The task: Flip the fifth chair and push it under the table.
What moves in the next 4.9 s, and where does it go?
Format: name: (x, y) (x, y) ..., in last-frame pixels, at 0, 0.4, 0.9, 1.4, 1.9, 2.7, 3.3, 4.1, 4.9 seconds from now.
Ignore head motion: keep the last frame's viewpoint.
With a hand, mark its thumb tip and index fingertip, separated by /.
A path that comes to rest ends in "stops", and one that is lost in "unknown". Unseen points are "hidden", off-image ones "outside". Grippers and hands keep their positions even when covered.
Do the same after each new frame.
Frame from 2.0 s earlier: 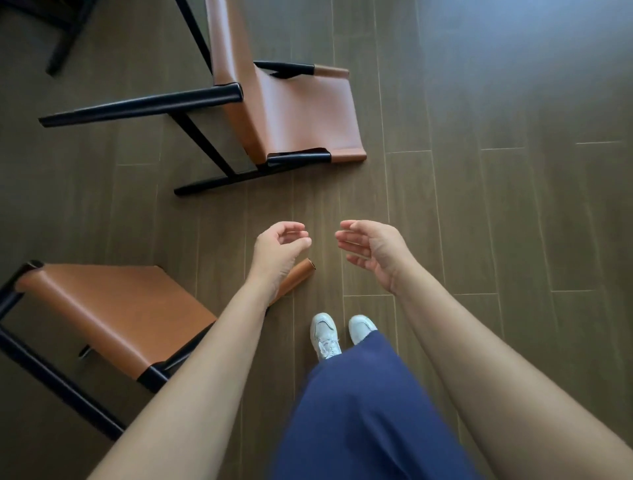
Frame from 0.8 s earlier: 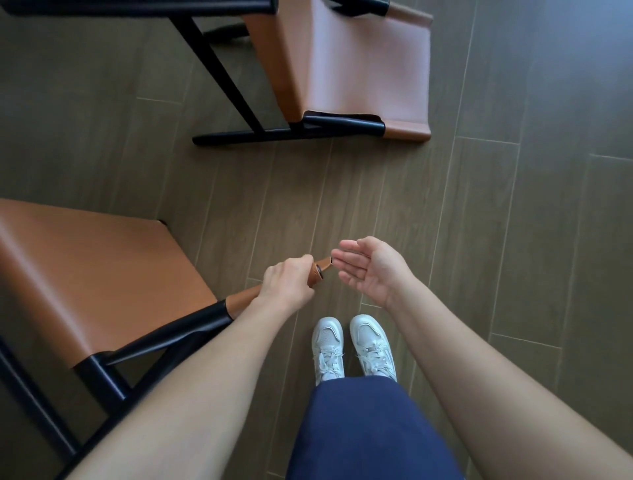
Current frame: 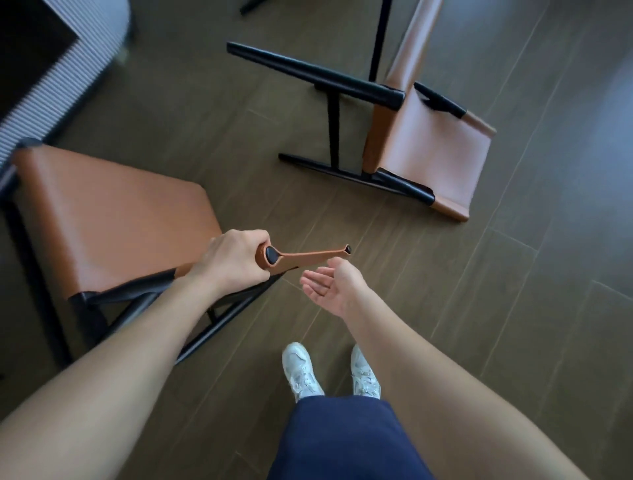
brown leather chair with black frame: (148, 252) (45, 257) outside outside outside outside outside outside outside
left hand: (265, 269)/(264, 259) (135, 274)/(131, 259) outside outside outside outside outside outside outside
right hand: (325, 265)/(313, 273) (221, 236)/(218, 243) (40, 161)/(40, 167) outside outside outside outside outside outside

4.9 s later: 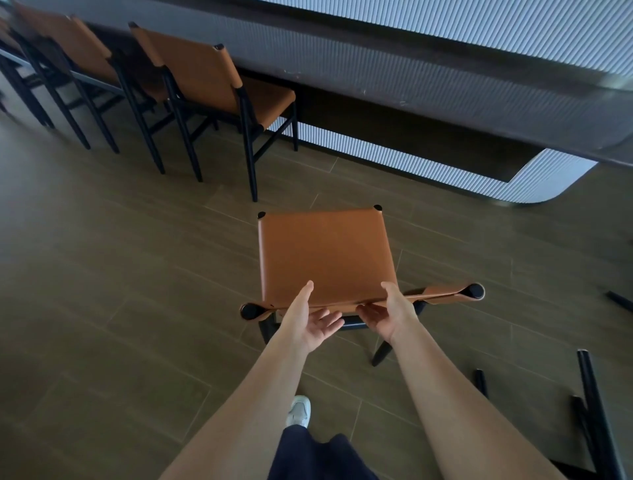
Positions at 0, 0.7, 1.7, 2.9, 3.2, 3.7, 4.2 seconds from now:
brown leather chair with black frame: (334, 282) (328, 253) (328, 194) (337, 150) (333, 137) (327, 127) (326, 111)
left hand: (318, 281)/(315, 299) (320, 254)/(324, 259) (312, 159)/(311, 158) (307, 113)/(310, 117) (306, 102)/(310, 102) (306, 91)/(310, 89) (303, 79)/(307, 79)
right hand: (375, 283)/(376, 293) (373, 266)/(370, 263) (359, 162)/(364, 163) (349, 112)/(347, 112) (350, 99)/(349, 104) (349, 101)/(346, 102) (347, 87)/(344, 83)

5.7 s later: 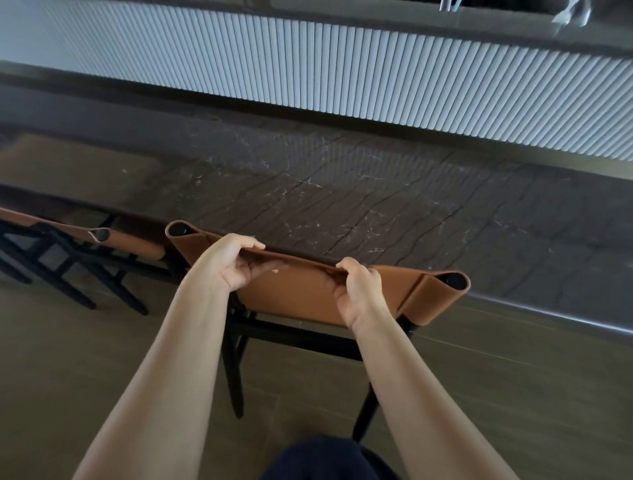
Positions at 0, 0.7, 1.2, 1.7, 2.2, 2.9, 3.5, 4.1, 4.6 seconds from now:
brown leather chair with black frame: (307, 302) (269, 309) (268, 312) (259, 326) (265, 291) (270, 301) (267, 325) (273, 292) (272, 276)
left hand: (264, 251)/(268, 247) (260, 236)/(267, 262) (260, 263)/(271, 272) (245, 293)/(248, 283) (248, 267)/(254, 257) (243, 294)/(245, 283) (233, 325)/(246, 315) (242, 282)/(247, 272) (241, 268)/(244, 261)
right hand: (333, 266)/(336, 264) (327, 265)/(330, 268) (330, 283)/(333, 273) (318, 313)/(323, 303) (312, 282)/(319, 274) (310, 309)/(320, 301) (305, 342)/(315, 328) (304, 299)/(312, 294) (302, 283)/(310, 278)

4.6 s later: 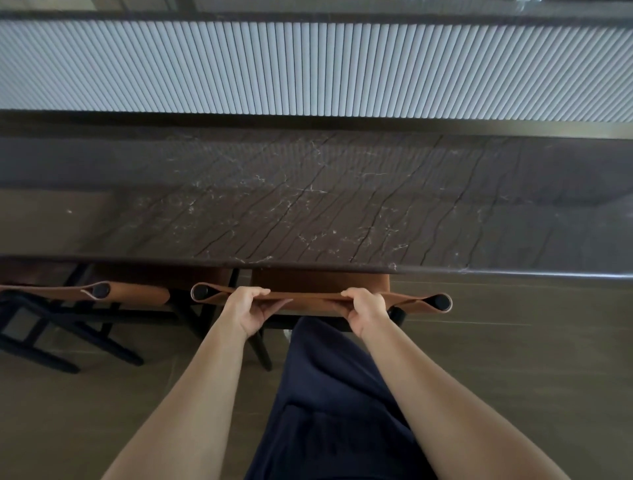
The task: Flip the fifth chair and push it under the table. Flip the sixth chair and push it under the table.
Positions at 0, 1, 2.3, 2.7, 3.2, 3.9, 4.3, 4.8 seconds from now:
brown leather chair with black frame: (318, 297) (329, 307) (499, 471) (499, 471) hidden hidden hidden hidden
left hand: (270, 294)/(271, 286) (279, 288)/(279, 292) outside outside unknown
right hand: (339, 297)/(346, 290) (358, 296)/(356, 297) outside unknown

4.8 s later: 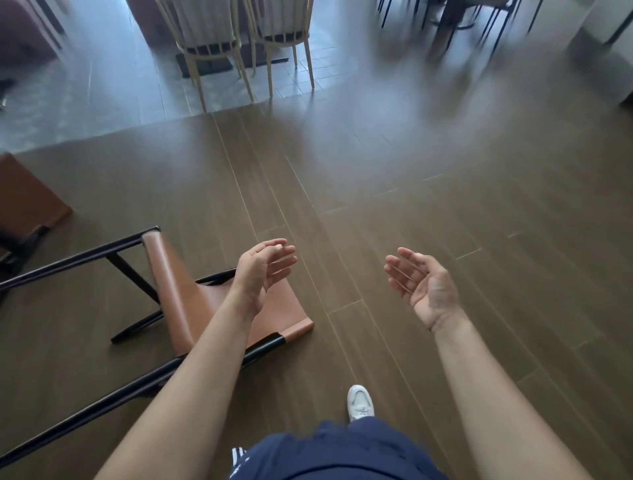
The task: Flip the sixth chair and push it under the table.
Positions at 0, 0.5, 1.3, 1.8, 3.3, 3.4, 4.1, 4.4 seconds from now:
left hand: (279, 250)/(287, 242) (306, 192)/(312, 186) (263, 135)/(266, 129) (259, 149)/(258, 147) (260, 220)/(253, 220) (259, 235)/(253, 234) (261, 285)/(258, 284) (272, 285)/(269, 284)
right hand: (411, 256)/(397, 251) (424, 172)/(412, 170) (336, 100)/(327, 100) (287, 98)/(281, 102) (259, 201)/(258, 208) (260, 217)/(260, 223) (267, 276)/(266, 281) (274, 279)/(274, 284)

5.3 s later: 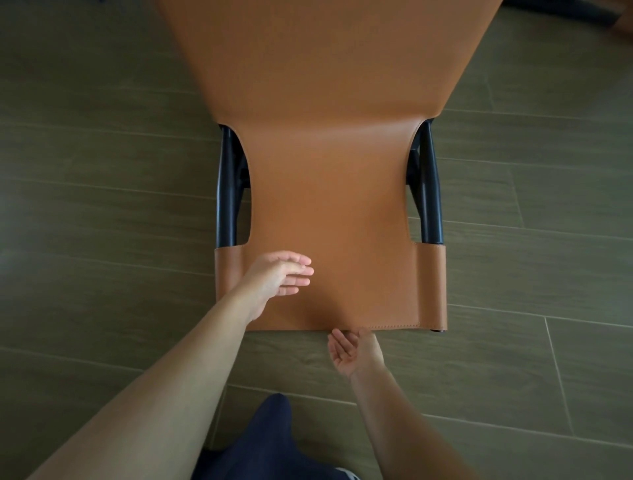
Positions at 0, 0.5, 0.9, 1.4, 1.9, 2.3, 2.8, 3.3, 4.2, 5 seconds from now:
brown leather chair with black frame: (328, 129) (330, 126) (332, 119) (333, 31) outside outside outside outside outside outside
left hand: (301, 269)/(311, 263) (272, 279)/(288, 271) (272, 281)/(289, 268) (330, 172)/(354, 155) outside outside outside outside outside outside
right hand: (347, 331)/(338, 332) (342, 324)/(337, 321) (346, 317)/(342, 316) (365, 199)/(374, 205) outside outside outside outside outside outside

